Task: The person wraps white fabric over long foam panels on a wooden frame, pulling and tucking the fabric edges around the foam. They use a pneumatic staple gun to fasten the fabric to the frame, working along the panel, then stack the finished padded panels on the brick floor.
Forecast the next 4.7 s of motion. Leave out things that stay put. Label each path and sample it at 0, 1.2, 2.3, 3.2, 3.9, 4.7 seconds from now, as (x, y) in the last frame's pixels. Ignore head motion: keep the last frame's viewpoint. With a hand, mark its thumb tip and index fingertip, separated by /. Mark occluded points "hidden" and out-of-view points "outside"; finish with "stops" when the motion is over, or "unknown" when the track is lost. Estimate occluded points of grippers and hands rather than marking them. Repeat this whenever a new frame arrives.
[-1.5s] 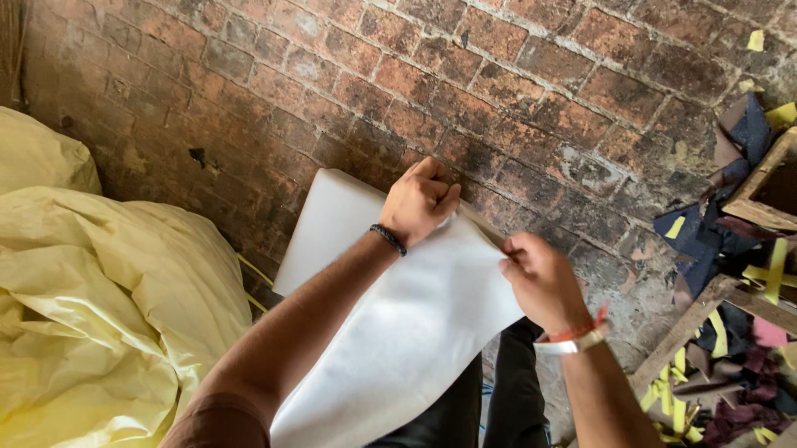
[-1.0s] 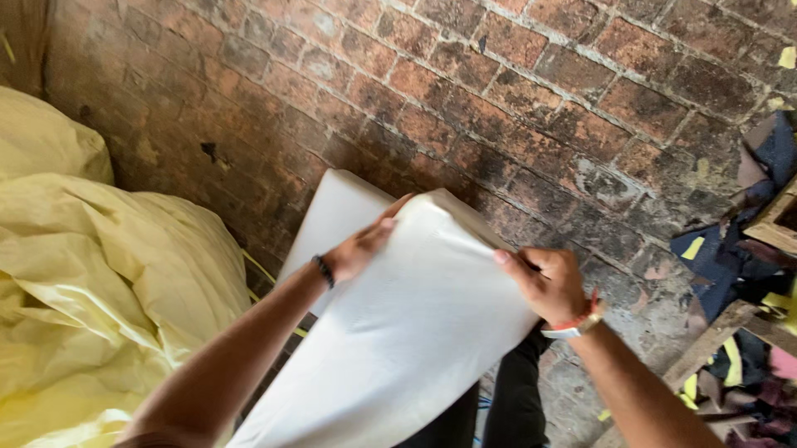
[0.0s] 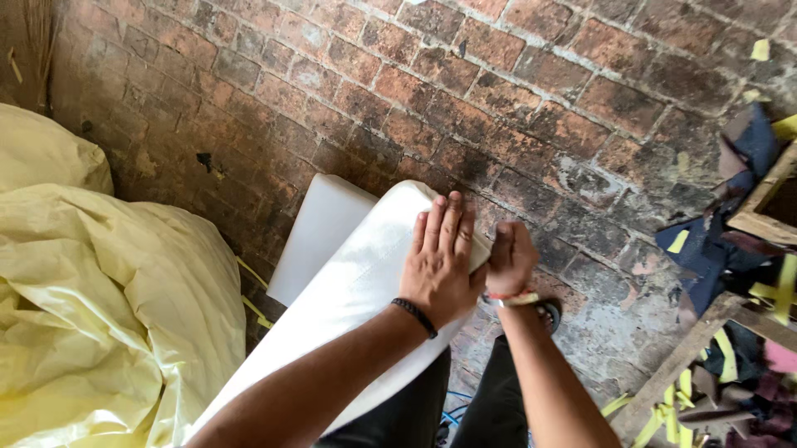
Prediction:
long wooden-framed panel covered in white fabric: (330, 330) (337, 343) (313, 377) (355, 330) (328, 362) (294, 308)
blue pneumatic staple gun with air hose: hidden (633, 349) (536, 255) outside hidden hidden
left hand: (484, 261)/(466, 204) (487, 242)/(431, 196) (498, 244)/(437, 197) (447, 275)/(409, 193) (355, 344)/(327, 298) (244, 437)/outside
right hand: (503, 220)/(495, 235) (624, 378)/(641, 369) (545, 277)/(557, 273) outside (573, 346)/(585, 301) (279, 273)/(254, 235)

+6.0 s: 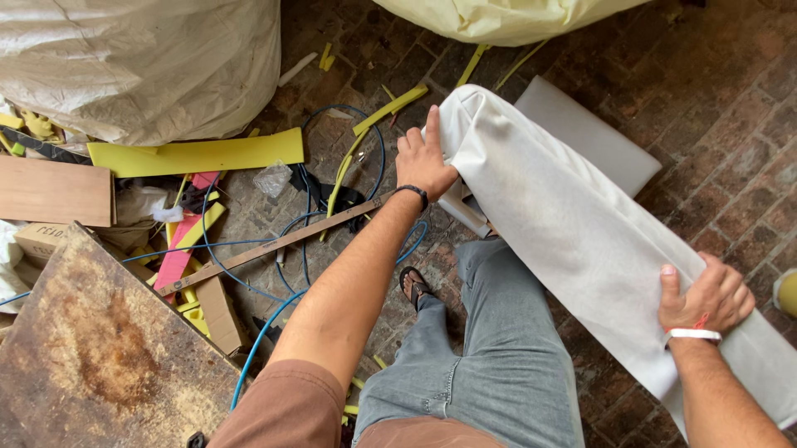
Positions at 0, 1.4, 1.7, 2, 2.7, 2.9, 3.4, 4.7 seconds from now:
long wooden-framed panel covered in white fabric: (598, 249) (575, 251) (559, 234) (559, 222) (497, 193) (493, 201) (504, 210) (473, 208)
left hand: (458, 163)/(430, 108) (444, 168)/(440, 186) (437, 159)/(420, 187) (423, 169)/(400, 196) (416, 183)/(387, 209) (406, 193)/(382, 218) (406, 203)/(383, 227) (390, 195)/(371, 222)
right hand: (661, 261)/(701, 254) (428, 225)/(422, 218) (425, 228)/(425, 225) (417, 232)/(417, 227) (422, 162)/(423, 156) (412, 171)/(419, 162) (481, 158)/(466, 131) (389, 170)/(388, 151)

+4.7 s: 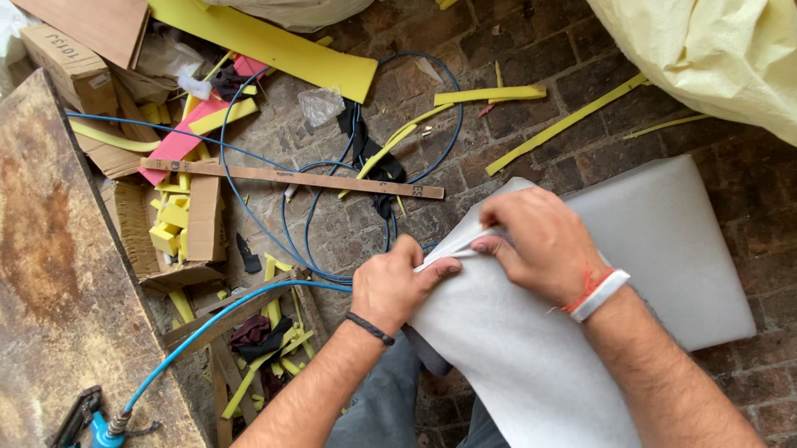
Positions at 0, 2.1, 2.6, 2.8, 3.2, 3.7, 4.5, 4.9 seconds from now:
long wooden-framed panel covered in white fabric: (560, 367) hidden (637, 354) (614, 370) (611, 395) (619, 409) (610, 418) (668, 404)
blue pneumatic staple gun with air hose: (97, 428) (20, 375) (750, 184) (683, 322) (597, 283) (589, 302) (553, 308) (524, 291)
right hand: (476, 246)/(487, 220) (149, 360)/(125, 343) (698, 223)/(707, 240) (670, 360)/(690, 375) (600, 327)/(601, 305) (593, 345)/(604, 324) (562, 347)/(585, 334) (543, 321)/(570, 304)

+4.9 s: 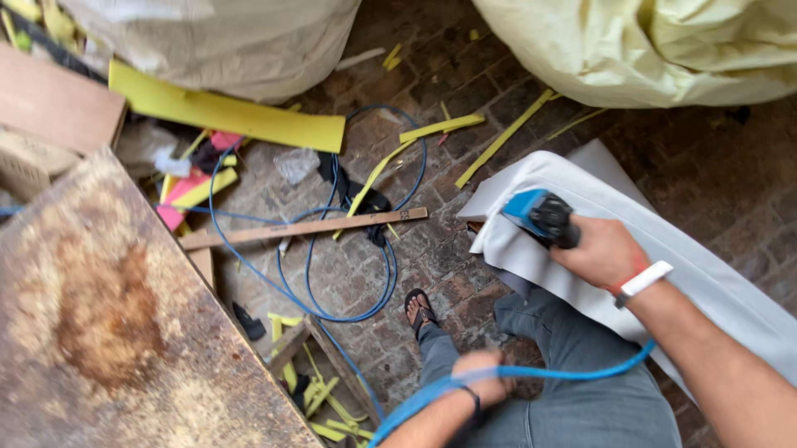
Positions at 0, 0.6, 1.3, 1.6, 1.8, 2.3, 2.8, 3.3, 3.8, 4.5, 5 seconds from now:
long wooden-framed panel covered in white fabric: (648, 268) (687, 368) (688, 327) (694, 322) (685, 315) (692, 320) (668, 321) (675, 309) (634, 295) (629, 339) (655, 351)
blue pneumatic staple gun with air hose: (542, 220) outside outside outside outside outside outside outside outside outside hidden
left hand: (510, 370)/(500, 362) (606, 372)/(639, 298) (601, 331)/(642, 253) (598, 311)/(640, 239) (583, 294)/(634, 231) (581, 301)/(630, 234) (575, 308)/(616, 240) (613, 307)/(656, 236) (564, 288)/(628, 243) (555, 319)/(611, 284) (568, 296)/(613, 278)
right hand: (554, 249)/(565, 235) outside outside outside outside outside outside outside outside outside (714, 409)/(682, 395)

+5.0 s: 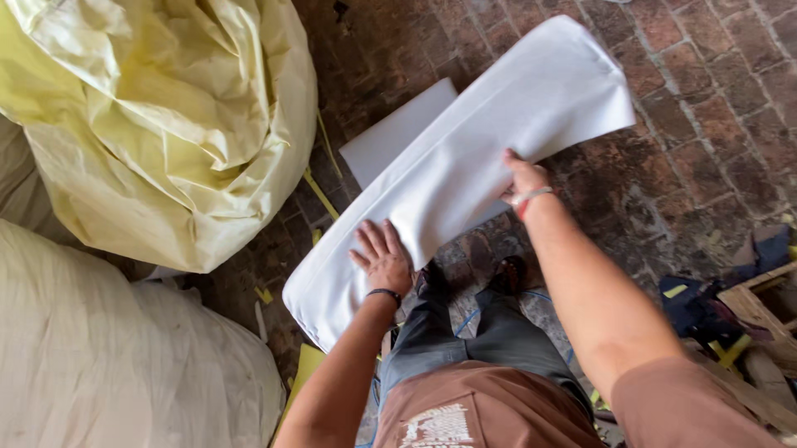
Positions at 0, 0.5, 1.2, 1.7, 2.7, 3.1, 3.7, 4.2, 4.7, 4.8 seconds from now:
long wooden-framed panel covered in white fabric: (455, 180) (454, 181) (442, 168) (441, 186) (449, 206) (441, 193) (439, 192) (421, 156) (401, 123) (398, 118)
left hand: (397, 251)/(381, 217) (371, 242)/(387, 183) (404, 246)/(374, 184) (396, 256)/(383, 205) (431, 248)/(416, 192) (409, 207)/(407, 209) (413, 237)/(411, 237) (391, 193)/(397, 188) (389, 151)/(384, 151) (388, 157)/(384, 152)
right hand: (503, 146)/(505, 153) (520, 186)/(520, 185) (496, 157)/(503, 170) (498, 190)/(498, 199) (457, 193)/(447, 193) (439, 184)/(433, 186) (453, 221)/(453, 223) (437, 188)/(411, 160) (411, 146)/(404, 144) (409, 145)/(402, 143)

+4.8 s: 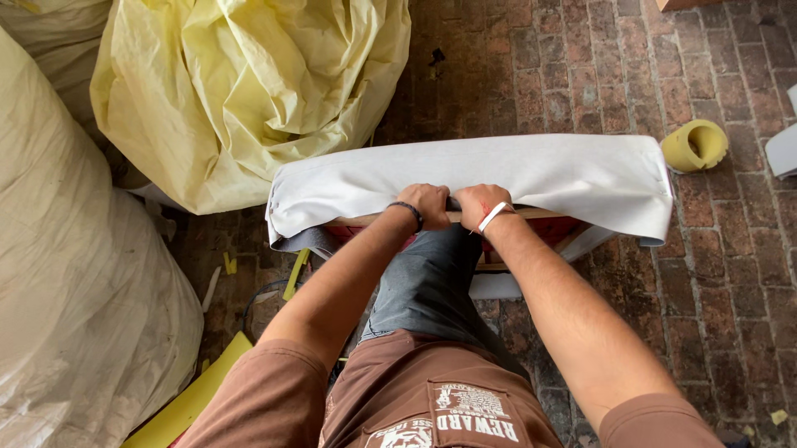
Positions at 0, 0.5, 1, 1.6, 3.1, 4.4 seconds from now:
long wooden-framed panel covered in white fabric: (471, 180) (474, 180) (484, 189) (481, 184) (457, 256) (470, 251)
blue pneumatic staple gun with air hose: hidden hidden hidden hidden outside (456, 325)
left hand: (443, 209)/(440, 203) (447, 214)/(449, 212) (432, 153)/(432, 158) (459, 212)/(475, 179) (446, 289)/(480, 262) (451, 279)/(485, 253)
right hand: (469, 209)/(462, 203) (476, 213)/(467, 212) (472, 230)/(463, 230) (464, 233)/(457, 231) outside (439, 318)/(446, 308)

